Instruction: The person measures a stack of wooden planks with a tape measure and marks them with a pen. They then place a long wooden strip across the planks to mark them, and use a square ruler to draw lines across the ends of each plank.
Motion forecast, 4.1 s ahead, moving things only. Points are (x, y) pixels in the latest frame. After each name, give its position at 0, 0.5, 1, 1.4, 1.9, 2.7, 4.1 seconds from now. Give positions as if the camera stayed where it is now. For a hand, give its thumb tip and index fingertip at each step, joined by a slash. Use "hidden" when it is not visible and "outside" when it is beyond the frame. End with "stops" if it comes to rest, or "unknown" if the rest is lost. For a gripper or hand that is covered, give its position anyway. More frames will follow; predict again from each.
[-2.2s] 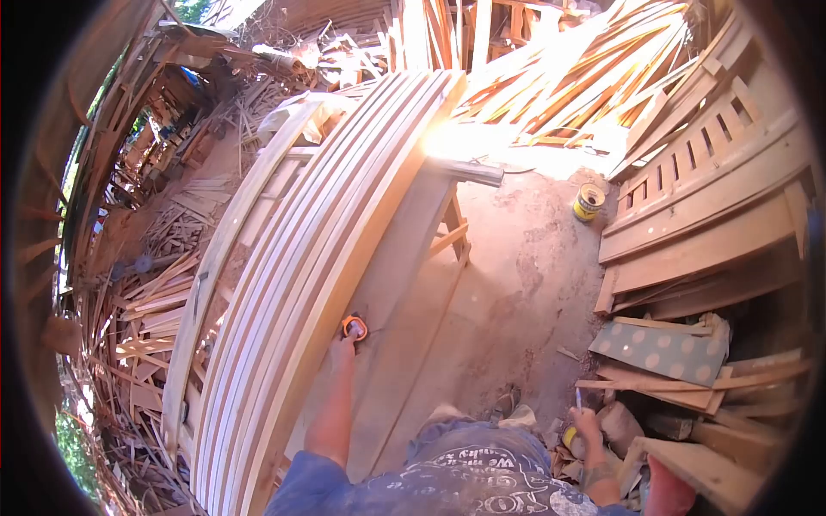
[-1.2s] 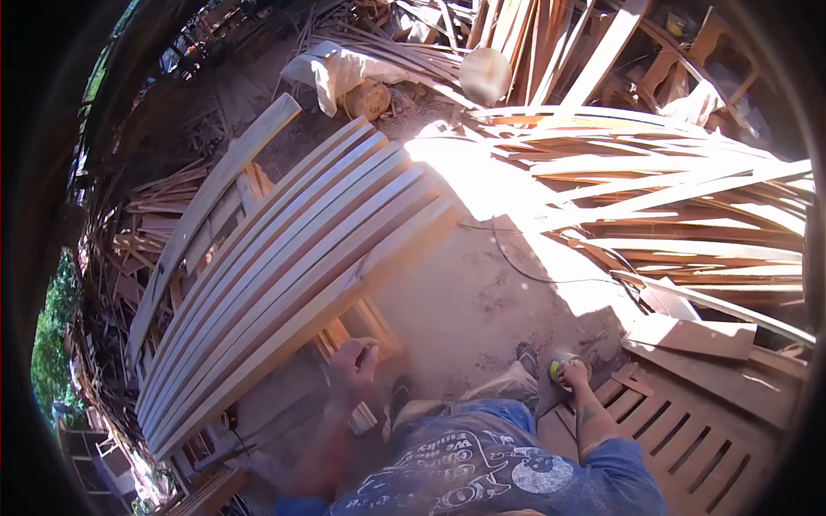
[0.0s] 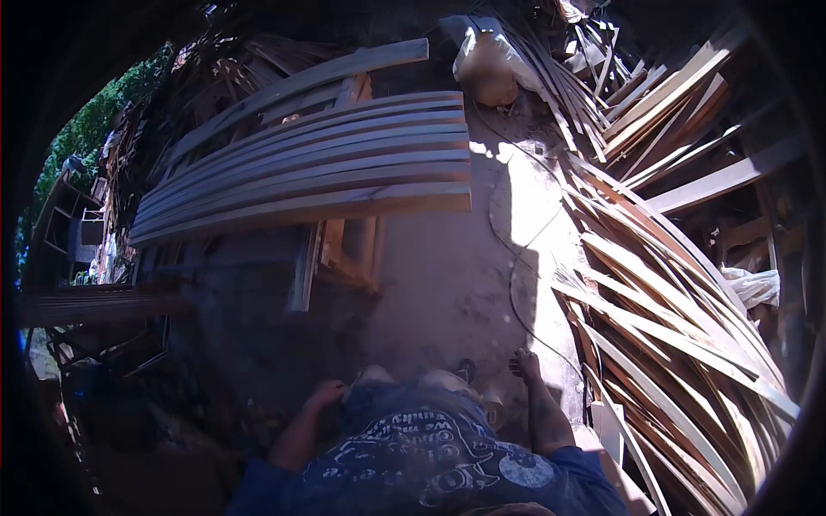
blue and white pen: hidden hidden hidden (234, 307) (169, 300) (121, 304) (132, 359)
left hand: (349, 390)/(346, 390) (332, 394)/(334, 391) (274, 436)/(279, 439) (264, 422)/(270, 426) (201, 380)/(206, 382) (142, 350)/(146, 351) (141, 384)/(144, 385)
right hand: (518, 350)/(513, 354) (449, 368)/(450, 368) (279, 348)/(287, 350) (226, 314)/(235, 318) (165, 307)/(172, 310) (119, 308)/(123, 311) (133, 362)/(136, 363)

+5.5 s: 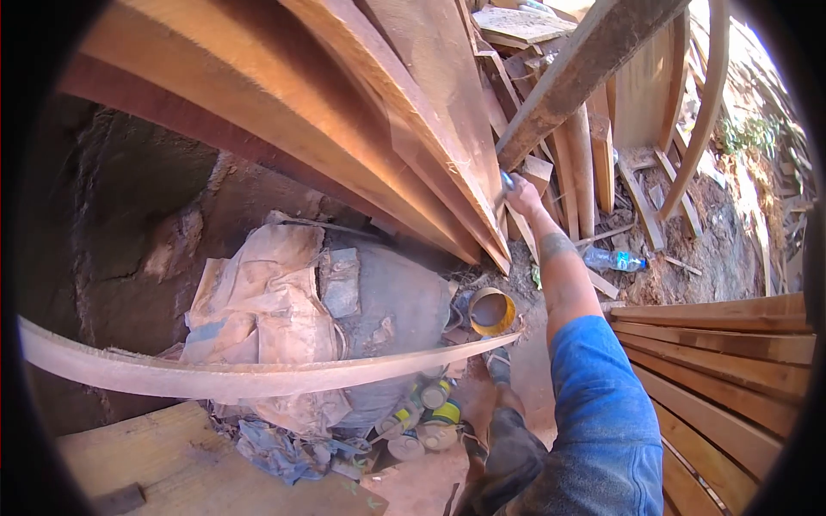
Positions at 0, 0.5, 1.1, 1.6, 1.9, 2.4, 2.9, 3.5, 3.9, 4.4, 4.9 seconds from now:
blue and white pen: (507, 181) (513, 184) (561, 219) (558, 399) (512, 510) outside outside outside outside hidden hidden
long thin wooden strip: (515, 209) (516, 213) (564, 159) (545, 214) (472, 367) (530, 437) (678, 409) (727, 491) (708, 515) outside outside
left hand: (419, 448)/(416, 444) (421, 453)/(417, 448) (420, 471)/(415, 463) outside outside unknown
right hand: (503, 188)/(507, 178) (507, 192)/(508, 182) (549, 216)/(545, 212) (543, 412)/(547, 390) (505, 515)/(505, 506) outside outside (717, 515)/(720, 513) unknown

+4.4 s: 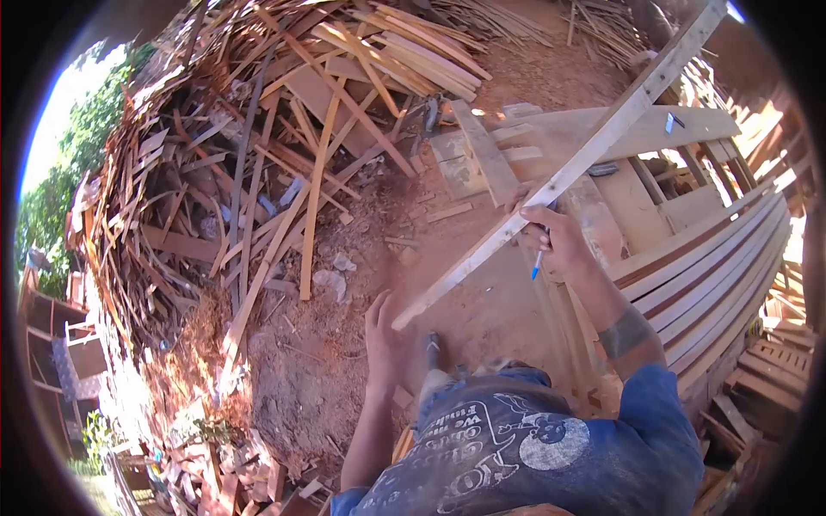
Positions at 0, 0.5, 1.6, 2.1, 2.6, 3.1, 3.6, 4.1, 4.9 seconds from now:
blue and white pen: (538, 259) (570, 306) (622, 447) (604, 436) (606, 435) stops
long thin wooden strip: (568, 177) (653, 267) (671, 347) (648, 339) (647, 333) (642, 323) stops
left hand: (412, 319)/(399, 296) (457, 275)/(457, 264) (618, 265)/(627, 260) (598, 268)/(608, 266) stops
right hand: (527, 214)/(520, 202) (590, 271)/(592, 275) (664, 448)/(657, 441) (644, 440)/(638, 439) stops

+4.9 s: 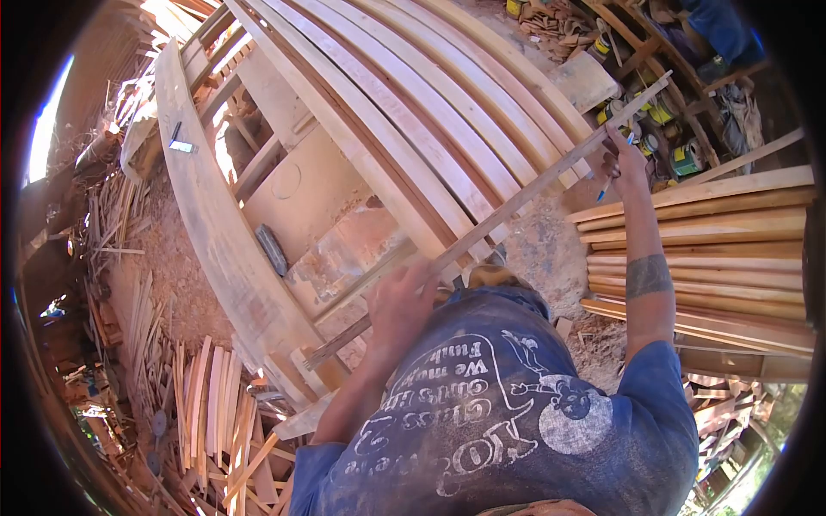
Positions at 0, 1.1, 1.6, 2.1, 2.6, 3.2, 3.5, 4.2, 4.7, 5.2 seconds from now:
blue and white pen: (607, 184) (609, 184) (610, 183) (625, 201) (638, 198) (487, 275) (508, 255) (577, 203) (593, 208) (618, 186)
long thin wooden strip: (501, 213) (512, 206) (525, 200) (526, 199) (519, 203) (495, 219) (495, 217) (513, 206) (524, 197) (541, 188)
left hand: (435, 278)/(428, 262) (437, 281)/(430, 262) (437, 280)/(429, 262) (432, 218)/(441, 186) (492, 213)/(541, 186) (495, 202)/(536, 184) (497, 204)/(537, 183) (500, 203)/(535, 182) (496, 205)/(537, 182) (497, 199)/(556, 175)
right hand: (610, 124)/(608, 133) (609, 125)/(608, 133) (611, 125)/(609, 134) (649, 166)/(631, 166) (632, 187)/(627, 188) (468, 279)/(474, 273) (488, 257)/(493, 254) (552, 206)/(556, 207) (571, 208)/(573, 204) (602, 182)/(600, 184)

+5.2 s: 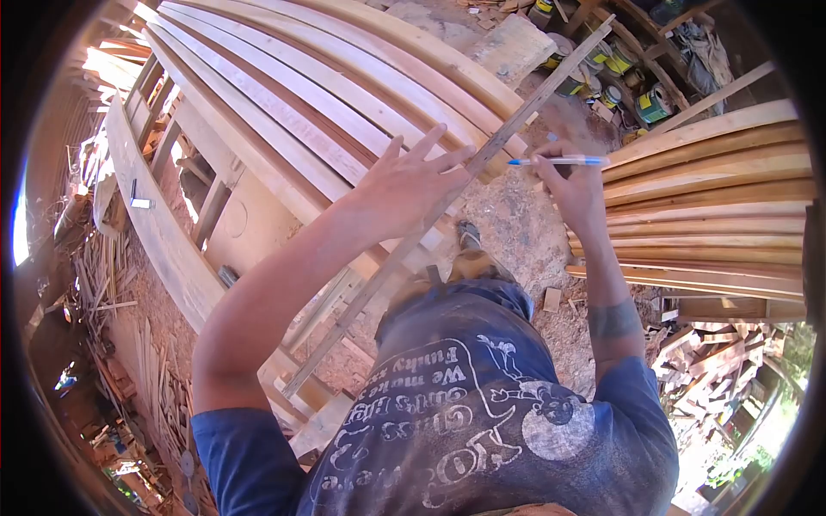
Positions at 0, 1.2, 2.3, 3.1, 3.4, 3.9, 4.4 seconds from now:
blue and white pen: (558, 161) (604, 97) (602, 140) (586, 101) (580, 87) stops
long thin wooden strip: (456, 188) (475, 166) (463, 181) (447, 182) (450, 185) stops
left hand: (416, 207)/(476, 167) (418, 213)/(465, 174) (412, 238)/(414, 192) (378, 282)/(372, 264) stops
right hand: (536, 161)/(537, 162) (583, 92)/(581, 92) (594, 127)/(582, 129) (545, 80)/(541, 81) stops

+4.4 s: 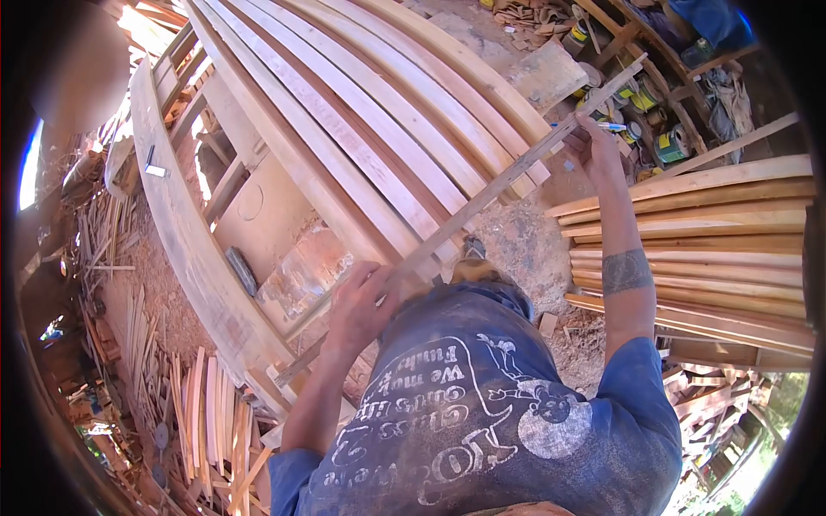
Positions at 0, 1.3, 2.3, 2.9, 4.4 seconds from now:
blue and white pen: (609, 126) (556, 213) (541, 201) (545, 212) (540, 191)
left hand: (394, 289)/(391, 270) (467, 217)/(502, 169) (454, 226)/(500, 172) (453, 226)/(498, 172) (452, 228)/(504, 169)
right hand: (579, 115)/(572, 115) (541, 199)/(544, 190) (530, 190)/(532, 181) (526, 200)/(527, 190) (519, 191)/(519, 195)

